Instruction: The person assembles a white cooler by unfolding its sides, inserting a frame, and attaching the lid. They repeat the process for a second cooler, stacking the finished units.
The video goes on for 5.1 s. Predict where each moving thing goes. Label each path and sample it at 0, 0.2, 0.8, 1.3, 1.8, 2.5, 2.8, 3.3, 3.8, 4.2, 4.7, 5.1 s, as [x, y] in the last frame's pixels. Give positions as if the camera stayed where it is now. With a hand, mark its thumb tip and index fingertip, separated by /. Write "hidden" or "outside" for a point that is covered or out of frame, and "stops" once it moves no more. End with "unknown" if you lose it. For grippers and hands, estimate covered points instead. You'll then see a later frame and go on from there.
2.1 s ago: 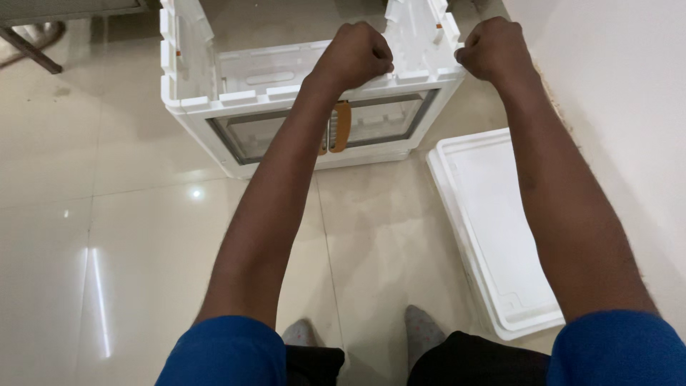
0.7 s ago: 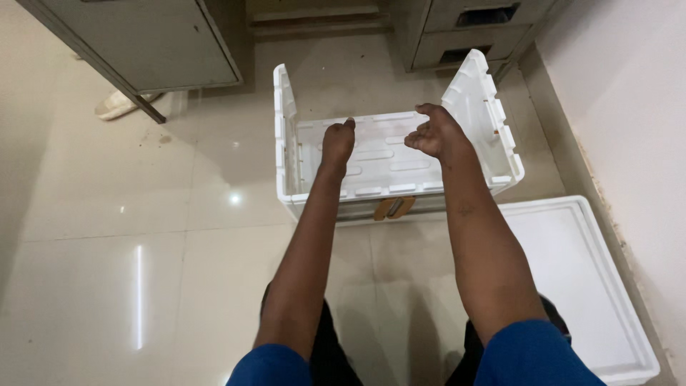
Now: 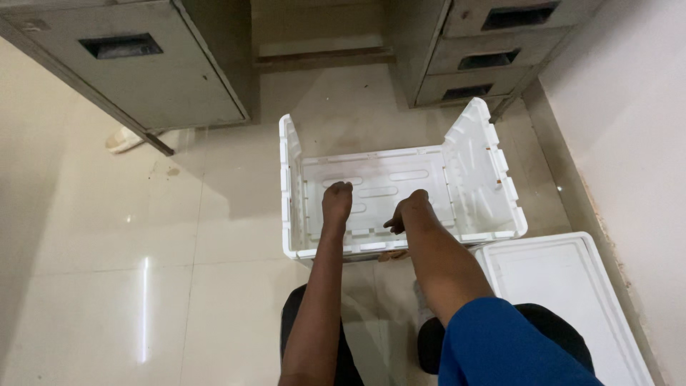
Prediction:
white folding cooler box with orange handles: [391, 193] [391, 193] [391, 193] [390, 198] [404, 194] [410, 182] [412, 184] [413, 190] [407, 188] [418, 188] [405, 175] [396, 169]
left hand: [348, 184]/[349, 189] [343, 181]/[346, 188] [333, 177]/[337, 172] [329, 181]/[333, 174] [327, 171]/[325, 160] [305, 191]/[299, 169] [306, 191]/[301, 172] [309, 189]/[301, 171] [307, 192]/[299, 171] [324, 182]/[313, 161] [426, 184]/[420, 165] [488, 193]/[489, 171]
right hand: [424, 200]/[406, 224] [405, 198]/[396, 227] [381, 216]/[374, 235] [383, 207]/[378, 222] [387, 160]/[386, 164] [402, 110]/[395, 116] [402, 108]/[397, 114] [442, 124]/[438, 125] [492, 145]/[498, 142] [501, 147]/[518, 134] [561, 159]/[558, 153] [532, 175]/[527, 169]

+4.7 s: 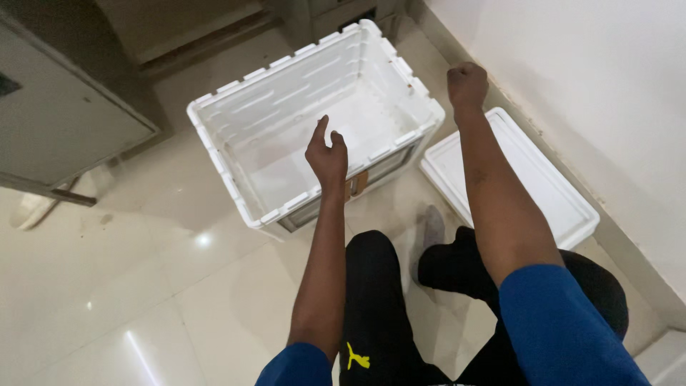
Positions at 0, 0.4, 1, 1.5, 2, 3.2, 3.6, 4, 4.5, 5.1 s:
white folding cooler box with orange handles: [313, 129] [302, 125] [313, 103] [332, 100] [349, 124] stops
white rectangular rim frame: [510, 188] [510, 188] [510, 188] [510, 188] [510, 188] [484, 168] [508, 166] [494, 161] [600, 183] [467, 230]
left hand: [334, 132]/[325, 115] [393, 124]/[389, 104] [387, 90]/[393, 72] [400, 94]/[405, 80] [456, 93]/[461, 78] [433, 169]/[433, 171] [421, 186]/[416, 187] [422, 173]/[415, 176] [409, 79]/[401, 82] outside/[304, 17]
right hand: [453, 76]/[451, 72] [434, 98]/[430, 95] [436, 79]/[429, 68] [436, 91]/[431, 66] [484, 94]/[480, 85] [522, 219]/[528, 225] [535, 218]/[541, 221] [530, 205]/[532, 203] [545, 118]/[546, 112] [530, 13]/[531, 13]

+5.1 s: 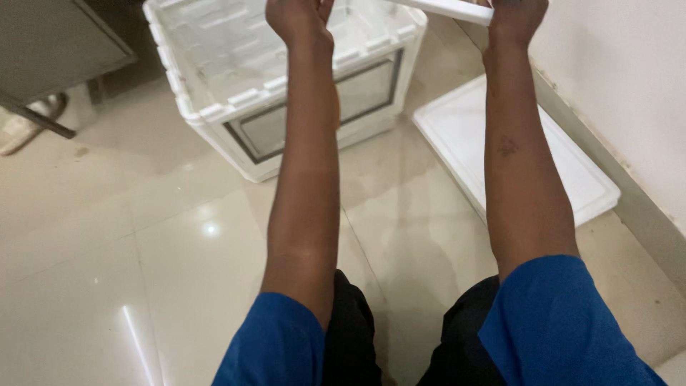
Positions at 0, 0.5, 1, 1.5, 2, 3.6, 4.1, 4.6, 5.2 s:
white rectangular rim frame: [423, 5] [329, 24] [331, 29] [333, 34] [336, 38] [345, 45] [356, 42] [332, 28] [318, 15]
left hand: outside [197, 25]/[162, 40] [219, 62]/[206, 54] [212, 64]/[197, 55] [212, 70]/[204, 57] [211, 74]/[202, 56] [351, 28]/[337, 28] [372, 74]/[385, 59] [370, 71]/[373, 53]
right hand: outside [481, 12]/outside [472, 8]/outside [473, 8]/[477, 9] [468, 19]/[472, 17] [471, 41]/[474, 25] [493, 42]/[492, 11] [447, 65]/[447, 23] [443, 48]/[436, 15]

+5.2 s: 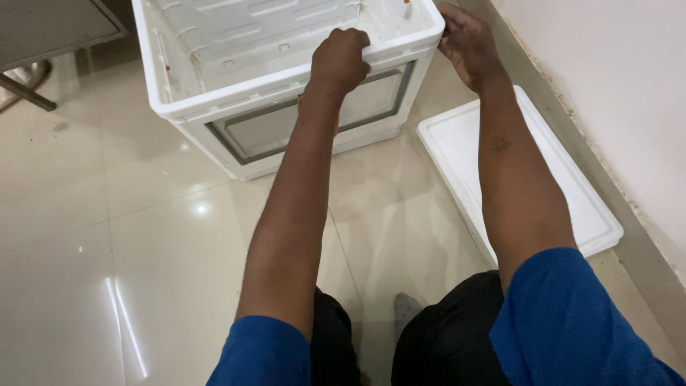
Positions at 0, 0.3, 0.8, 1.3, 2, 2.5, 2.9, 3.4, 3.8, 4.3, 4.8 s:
white rectangular rim frame: [284, 28] [303, 24] [316, 29] [321, 29] [328, 32] [331, 37] [334, 36] [213, 57] stops
left hand: [362, 66]/[365, 46] [285, 10]/outside [179, 74]/[182, 71] [186, 72]/[188, 62] [194, 79]/[177, 45] [199, 83]/[196, 69] [211, 67]/[202, 49] [396, 49]/[395, 34] [408, 129]/[407, 118] [386, 200]/[376, 199] [403, 199]/[384, 205]
right hand: [439, 41]/[433, 5] [441, 21]/[437, 6] [449, 25]/[446, 3] [447, 22]/outside [461, 27]/[472, 1] [468, 29]/[473, 8] [469, 25]/[476, 8] [497, 38]/[492, 36] [520, 110]/[517, 92] [486, 212]/[491, 200] [475, 241]/[488, 228]

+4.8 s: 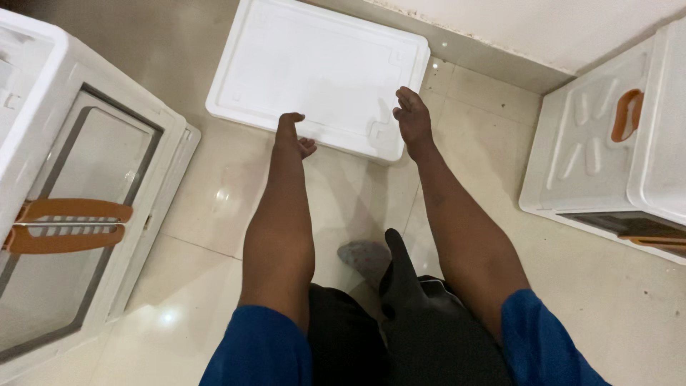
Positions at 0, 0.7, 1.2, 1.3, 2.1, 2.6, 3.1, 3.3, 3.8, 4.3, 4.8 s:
white cooler lid: [319, 77] [343, 74] [337, 48] [332, 35] outside outside outside outside outside outside outside
left hand: [301, 115]/[291, 134] [308, 106]/[314, 119] [323, 78]/[312, 74] [313, 60]/[308, 54] outside outside outside outside outside outside outside
right hand: [396, 112]/[402, 89] [409, 128]/[426, 114] [428, 104]/[430, 94] [432, 97]/[435, 86] outside outside outside outside outside outside outside

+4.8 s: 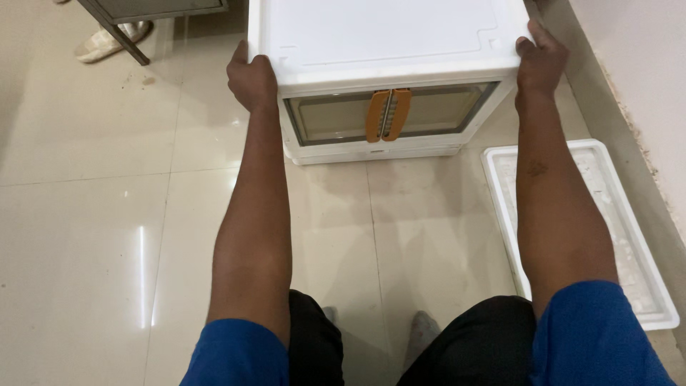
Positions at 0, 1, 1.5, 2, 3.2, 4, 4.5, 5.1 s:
white folding cooler box with orange handles: [386, 113] [378, 119] [367, 158] [381, 168] [674, 374] outside outside outside
white cooler lid: [386, 24] [371, 33] [349, 61] [357, 69] outside outside outside outside
left hand: [259, 63]/[241, 43] [248, 89]/[231, 63] [229, 146]/[204, 120] [226, 177]/[193, 145] [438, 170]/[452, 84] outside outside outside
right hand: [521, 38]/[533, 19] [502, 46]/[506, 28] [481, 87]/[491, 66] [504, 109]/[516, 89] outside unknown

